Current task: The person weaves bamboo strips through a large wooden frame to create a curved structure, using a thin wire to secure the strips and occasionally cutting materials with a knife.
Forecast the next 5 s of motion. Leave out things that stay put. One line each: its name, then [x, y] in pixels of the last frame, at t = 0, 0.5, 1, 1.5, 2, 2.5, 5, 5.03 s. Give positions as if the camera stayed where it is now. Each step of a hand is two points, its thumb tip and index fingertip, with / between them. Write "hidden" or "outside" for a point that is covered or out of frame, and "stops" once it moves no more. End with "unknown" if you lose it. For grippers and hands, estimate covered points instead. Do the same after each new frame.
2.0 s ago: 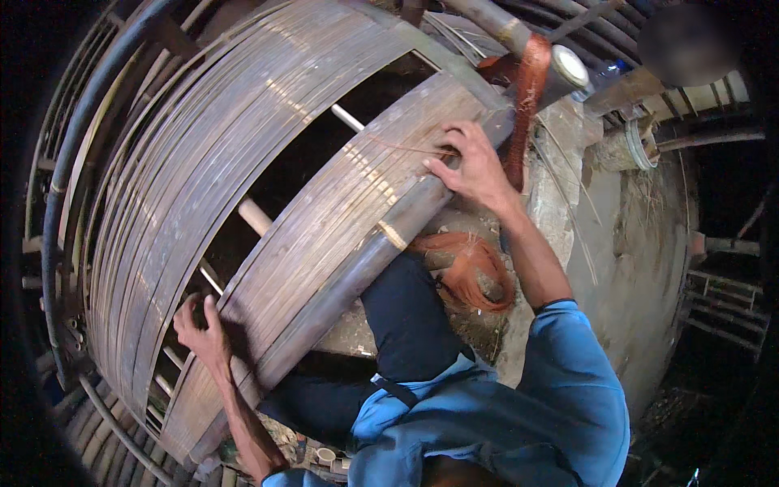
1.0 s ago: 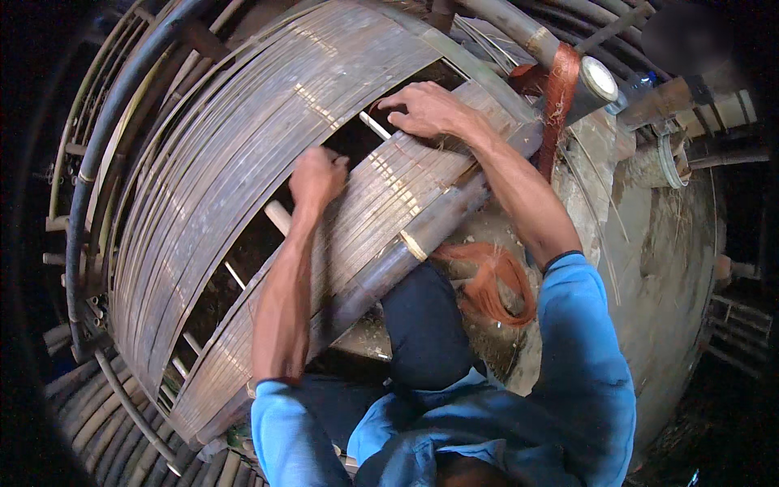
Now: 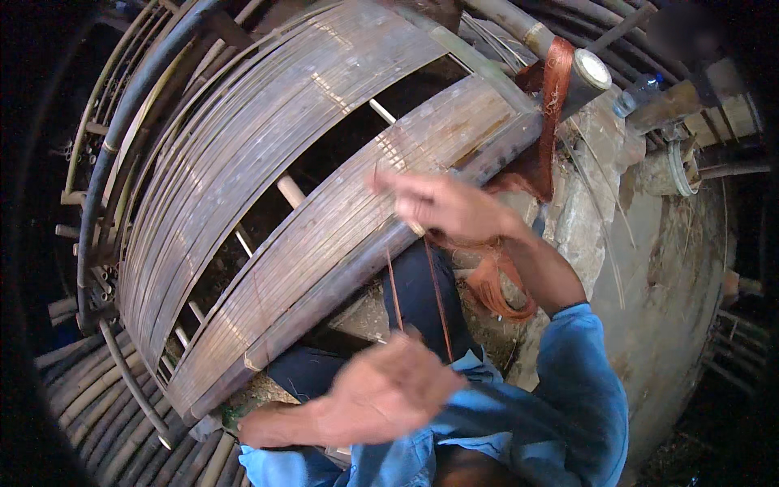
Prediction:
thin copper-colored binding wire: [392, 274] [399, 274] [399, 315] hidden hidden hidden hidden hidden
thin copper-colored binding wire: hidden hidden hidden [265, 296] [241, 330] [269, 226] [269, 381] [271, 383]
left hand: [438, 377]/[431, 371] [419, 439]/[402, 429] [345, 381]/[335, 373] [274, 323]/[264, 332] [220, 397]/[224, 393] [255, 243]/[255, 245] [262, 414]/[277, 422] [264, 416]/[279, 424]
right hand: [403, 212]/[386, 186] [521, 182]/[532, 84] [477, 285]/[489, 273] [450, 310]/[458, 282] [292, 391]/[279, 374] [275, 223]/[271, 212] [280, 368]/[287, 339] [280, 370]/[289, 340]

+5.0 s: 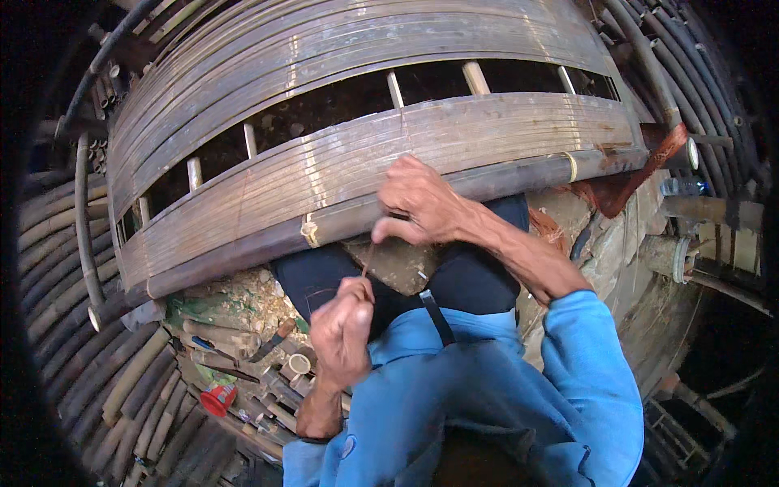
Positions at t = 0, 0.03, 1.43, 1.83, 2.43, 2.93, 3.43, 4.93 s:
thin copper-colored binding wire: [241, 205] [241, 205] [266, 151] [264, 154] [222, 237] [250, 234] [196, 229] hidden
left hand: [365, 300]/[363, 322] [370, 304]/[367, 325] [234, 154]/[234, 145] [239, 142]/[239, 123] [187, 296]/[197, 314] [237, 308]/[223, 303] [182, 312]/[208, 319] [108, 267]/[107, 256]
right hand: [377, 247]/[405, 213] [380, 249]/[410, 215] [281, 136]/[283, 118] [267, 126]/[274, 128] [272, 134]/[286, 124] [284, 146]/[315, 147] [283, 144]/[311, 142] [166, 197]/[167, 186]

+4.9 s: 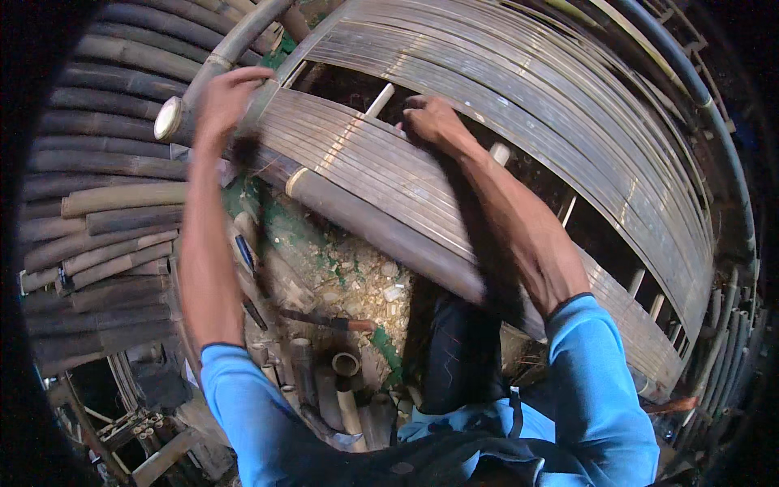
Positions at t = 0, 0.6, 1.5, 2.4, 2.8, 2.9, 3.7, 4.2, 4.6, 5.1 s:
long thin bamboo slat: [594, 207] [594, 207] [594, 207] [594, 207] [594, 207] [594, 207] [595, 210] [576, 219] [595, 247] [600, 257]
thin copper-colored binding wire: [341, 112] [367, 106] [275, 193] [323, 157] [323, 157] [323, 157] [323, 157] hidden hidden hidden
left hand: [252, 88]/[262, 75] [349, 92]/[344, 74] [195, 261]/[182, 272] [268, 207]/[244, 191] [257, 176]/[277, 185] [247, 157]/[259, 180] [266, 177]/[248, 169] [402, 127]/[381, 99] [533, 209]/[527, 186] [517, 190]/[493, 174]
right hand: [404, 115]/[403, 102] [389, 103]/[392, 109] [423, 135]/[439, 151] [417, 137]/[432, 160] [424, 141]/[440, 165] [424, 140]/[440, 165] [542, 180]/[538, 155] [555, 218]/[559, 194] [657, 294]/[663, 296] [663, 308]/[657, 318]

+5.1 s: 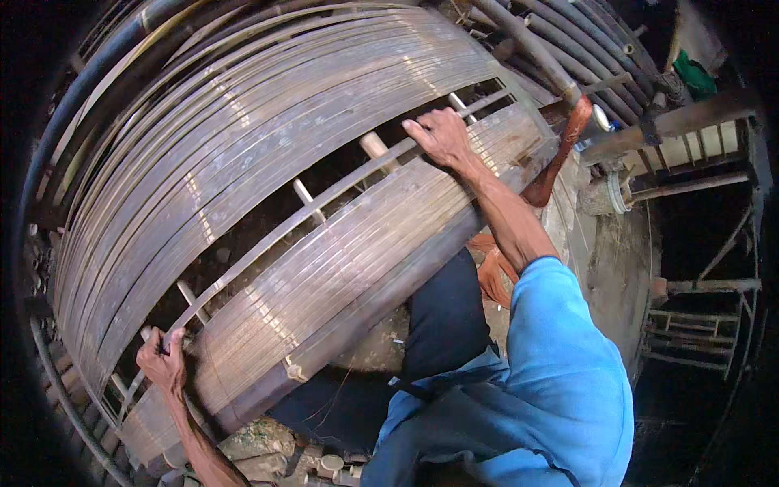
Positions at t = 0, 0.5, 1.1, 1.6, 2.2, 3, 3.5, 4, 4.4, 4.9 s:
thin copper-colored binding wire: hidden hidden [219, 397] [219, 397] hidden hidden hidden hidden [250, 425] [166, 432]
thin copper-colored binding wire: hidden hidden [146, 427] [147, 477] [127, 373] [122, 408] [167, 476] hidden hidden hidden
left hand: [178, 327]/[163, 349] [213, 319]/[194, 331] [155, 444]/[150, 451] outside [119, 376]/[117, 374] [126, 412]/[108, 403] outside outside [267, 410]/[253, 403] outside/[136, 478]
right hand: [405, 127]/[423, 133] [429, 111]/[434, 103] [280, 170]/[282, 162] [141, 355]/[138, 341] [132, 364]/[128, 349] [120, 390]/[119, 381] [139, 371]/[156, 355] [145, 363]/[146, 343] [232, 265]/[261, 248] [215, 265]/[221, 239]

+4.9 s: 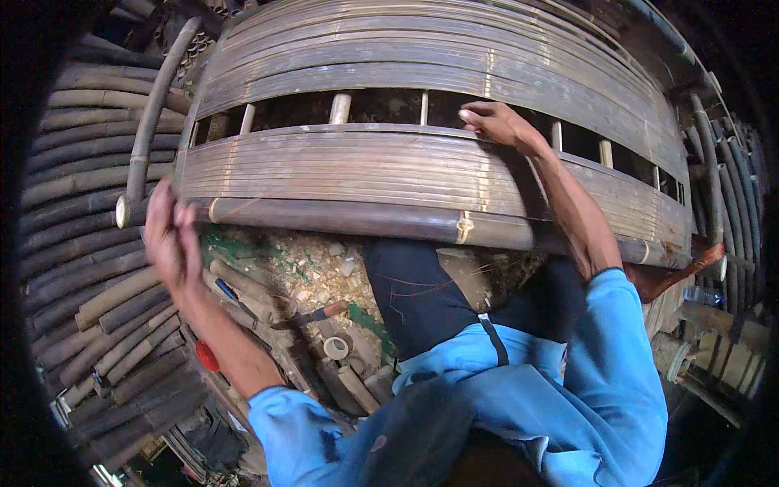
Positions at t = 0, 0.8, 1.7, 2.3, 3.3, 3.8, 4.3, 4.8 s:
thin copper-colored binding wire: [304, 164] [409, 117] [431, 118] [359, 185] [358, 203] [351, 219] [415, 159] [415, 159]
left hand: [174, 196]/[183, 179] [393, 112]/[394, 111] [435, 127]/[420, 82] [318, 227]/[308, 216] [248, 307]/[257, 303] [243, 365]/[246, 362] [291, 392]/[289, 410] [239, 376]/[224, 372]
right hand: [458, 119]/[463, 112] [430, 125]/[429, 118] [463, 100]/[448, 102] [459, 133]/[473, 143] [523, 137]/[530, 126] [586, 174]/[595, 164] [583, 169]/[593, 163] [542, 199]/[540, 180]

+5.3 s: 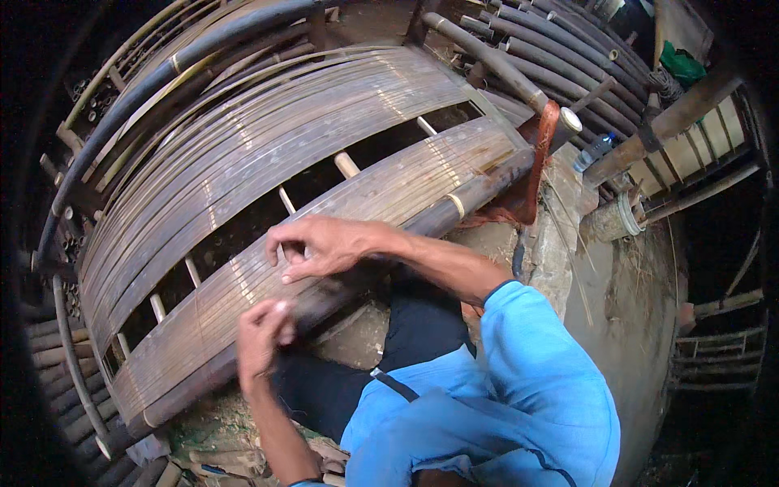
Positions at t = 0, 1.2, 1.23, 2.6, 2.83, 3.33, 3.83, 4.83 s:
thin copper-colored binding wire: hidden hidden hidden hidden [460, 168] [443, 168] [418, 123] [463, 150]
thin copper-colored binding wire: [285, 282] [305, 217] [304, 220] [289, 341] hidden hidden hidden hidden
left hand: [276, 307]/[278, 301] [304, 226]/[297, 222] [304, 229]/[297, 226] outside [276, 444]/[249, 432] [454, 180]/[446, 163] [371, 162]/[358, 165] [506, 246]/[478, 252]
right hand: [292, 277]/[293, 264] [306, 210]/[305, 207] [306, 212]/[303, 208] [354, 278]/[354, 257] [455, 173]/[468, 159] [438, 159]/[429, 157] [433, 119]/[430, 127] [468, 210]/[462, 202]

